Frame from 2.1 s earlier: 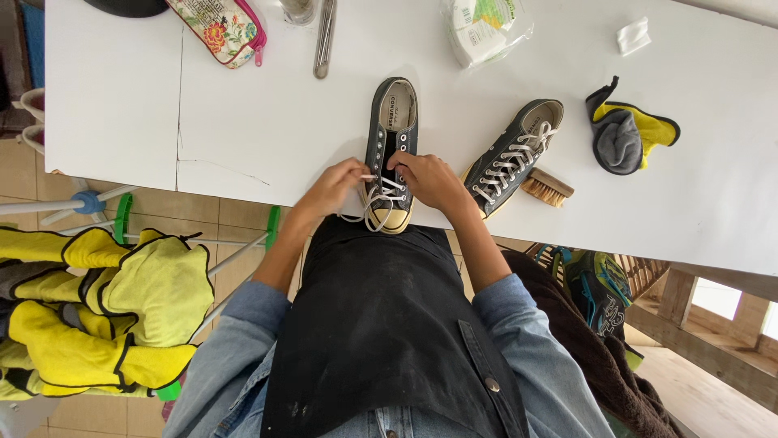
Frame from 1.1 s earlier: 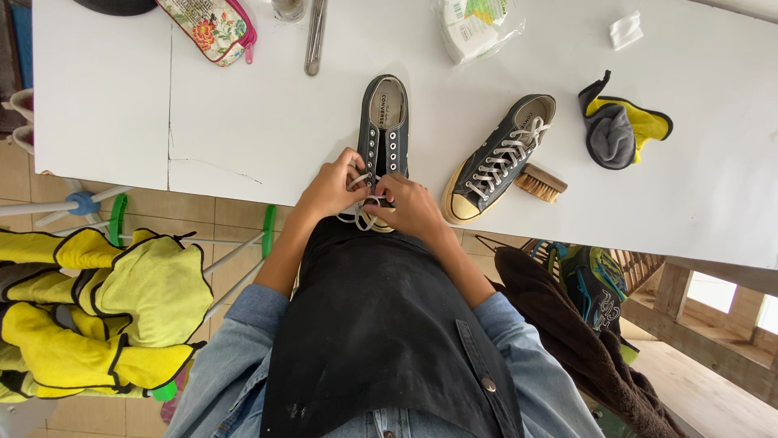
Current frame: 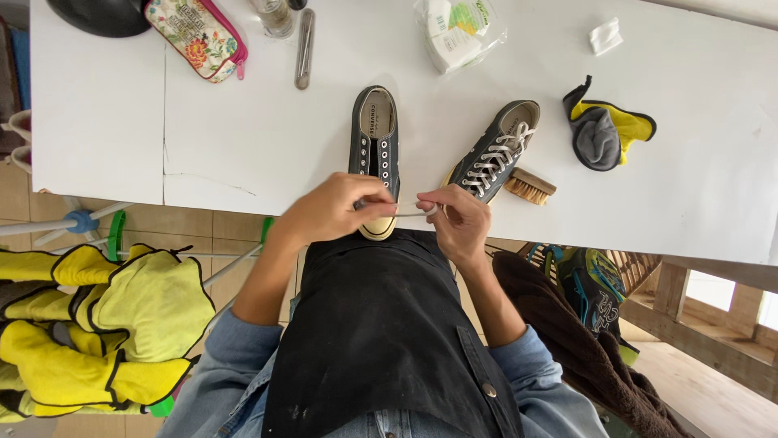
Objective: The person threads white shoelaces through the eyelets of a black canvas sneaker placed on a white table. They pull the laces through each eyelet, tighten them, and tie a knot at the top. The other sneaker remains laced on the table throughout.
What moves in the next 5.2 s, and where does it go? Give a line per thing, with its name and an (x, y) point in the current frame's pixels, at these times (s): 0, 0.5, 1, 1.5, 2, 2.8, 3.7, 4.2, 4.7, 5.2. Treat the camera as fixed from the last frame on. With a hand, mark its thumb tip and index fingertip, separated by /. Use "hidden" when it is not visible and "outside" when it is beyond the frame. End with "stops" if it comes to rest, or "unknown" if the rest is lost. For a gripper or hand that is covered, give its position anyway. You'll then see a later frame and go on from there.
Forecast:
white shoelace: (401, 213) (364, 223) (382, 211) (373, 205) (376, 196) (378, 199) (374, 192) (372, 194) stops
left hand: (397, 211)/(392, 218) (332, 193)/(331, 205) (377, 220)/(380, 205) (380, 214)/(381, 200) (376, 188)/(374, 188) (380, 186)/(379, 187) (355, 195)/(340, 197) (363, 206)/(349, 204) (356, 211)/(364, 191) (345, 198)/(343, 204)
right hand: (422, 199)/(419, 197) (367, 265)/(363, 265) (369, 205)/(366, 201) (379, 204)/(367, 199) (380, 173)/(376, 170) (392, 193)/(393, 184) (390, 183)/(398, 183) (401, 192)/(420, 172) (410, 196)/(410, 209) (415, 200)/(419, 205)

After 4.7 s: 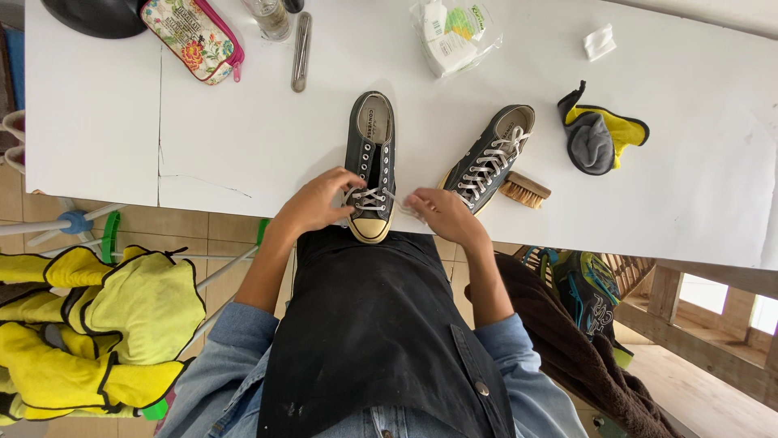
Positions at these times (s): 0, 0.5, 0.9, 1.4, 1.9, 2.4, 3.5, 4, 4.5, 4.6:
white shoelace: (371, 200) (368, 200) (369, 211) (364, 279) (375, 302) (367, 334) (367, 355) (340, 256) (358, 205) (357, 205)
left hand: (353, 212)/(361, 191) (341, 198)/(340, 205) (337, 233)/(329, 248) (257, 183)/(304, 205) (443, 179)/(407, 108) (446, 179)/(398, 129) (428, 180)/(375, 183) (265, 203)/(255, 201) (340, 183)/(337, 173) (347, 180)/(347, 171)
right hand: (406, 196)/(407, 209) (412, 200)/(416, 205) (394, 233)/(385, 235) (423, 191)/(413, 190) (477, 106)/(507, 97) (513, 119)/(522, 116) (532, 131)/(508, 129) (557, 108)/(555, 97) (370, 190)/(373, 192) (367, 184)/(371, 187)

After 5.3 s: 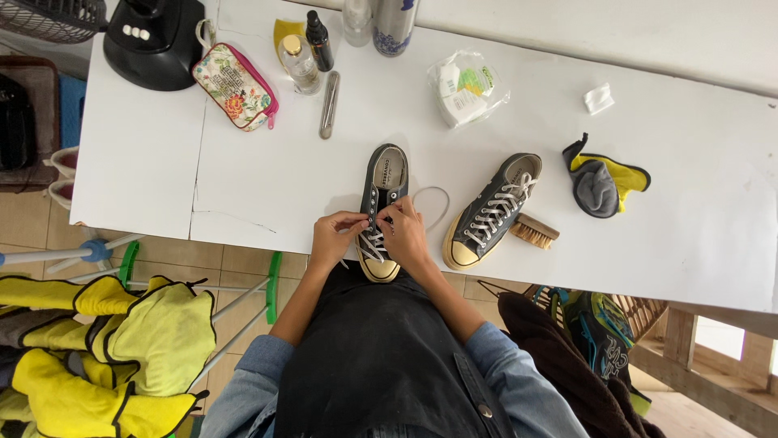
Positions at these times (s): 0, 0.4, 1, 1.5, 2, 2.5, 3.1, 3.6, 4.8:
black canvas sneaker: (383, 212) (384, 211) (382, 210) (382, 212) (371, 212) stops
left hand: (369, 222)/(368, 214) (377, 228)/(368, 215) (304, 217)/(304, 219) (373, 226)/(369, 214) (325, 235)/(332, 236) (359, 221)/(360, 228) (330, 234)/(346, 227) (365, 221)/(356, 223) (355, 222)/(351, 225)
right hand: (376, 222)/(379, 221) (377, 220)/(378, 219) (378, 233)/(387, 224) (388, 235)/(388, 227) (391, 233)/(390, 226) (373, 229)/(370, 224) (369, 225)/(366, 219) (374, 209)/(366, 204) (370, 220)/(379, 224)

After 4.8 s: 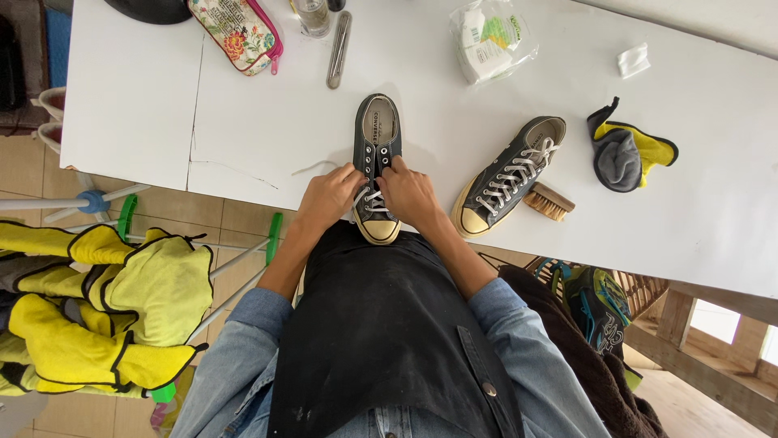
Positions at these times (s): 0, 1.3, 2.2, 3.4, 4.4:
left hand: (363, 181)/(358, 184) (363, 195)/(372, 167) (383, 194)/(382, 190) (387, 183)/(385, 181) (369, 197)/(367, 191)
right hand: (378, 180)/(388, 185) (380, 201)/(373, 199) (389, 190)/(385, 184) (400, 184)/(398, 180) (415, 219)/(411, 228)

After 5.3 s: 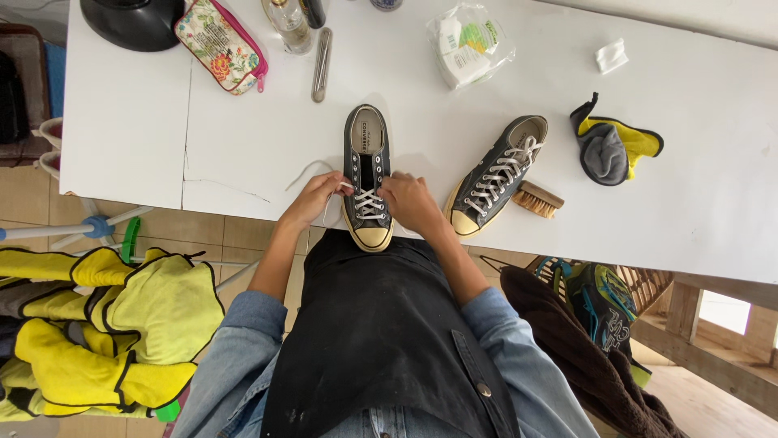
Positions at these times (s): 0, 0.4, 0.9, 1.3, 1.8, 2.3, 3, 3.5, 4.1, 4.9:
white shoelace: (366, 202) (363, 211) (356, 244) (358, 245) (359, 262) (356, 271) (365, 204) (362, 205) (361, 204) (363, 195)
left hand: (341, 172)/(349, 188) (348, 245)/(342, 265) (360, 121)/(344, 107) (358, 96)/(331, 75) (340, 87)/(322, 87) (364, 120)/(339, 113) (349, 177)/(348, 168) (352, 183)/(351, 174) (346, 179)/(345, 178) (337, 189)/(334, 195)
right hand: (380, 194)/(385, 199) (390, 216)/(378, 223) (384, 135)/(393, 124) (406, 95)/(423, 79) (418, 98)/(428, 97) (411, 95)/(432, 102) (376, 187)/(374, 188) (366, 183)/(368, 183) (362, 193)/(365, 184) (379, 193)/(378, 186)

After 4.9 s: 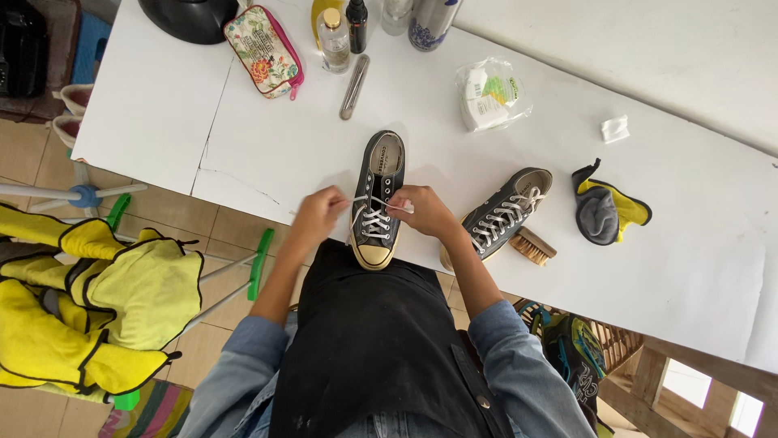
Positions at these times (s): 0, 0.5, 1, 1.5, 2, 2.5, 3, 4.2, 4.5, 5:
left hand: (351, 204)/(346, 208) (365, 195)/(362, 190) (357, 204)/(361, 203) (369, 200)/(363, 203) (361, 214)/(349, 200) (356, 224)/(372, 198) (328, 218)/(326, 214) (387, 196)/(386, 196) stops
right hand: (390, 214)/(390, 207) (387, 213)/(390, 207) (373, 206)/(383, 211) (383, 190)/(389, 190) (385, 195)/(387, 190) (376, 233)/(366, 231) (400, 241)/(399, 237) (414, 178)/(400, 190) (400, 205)/(401, 199) (398, 208)/(400, 199)

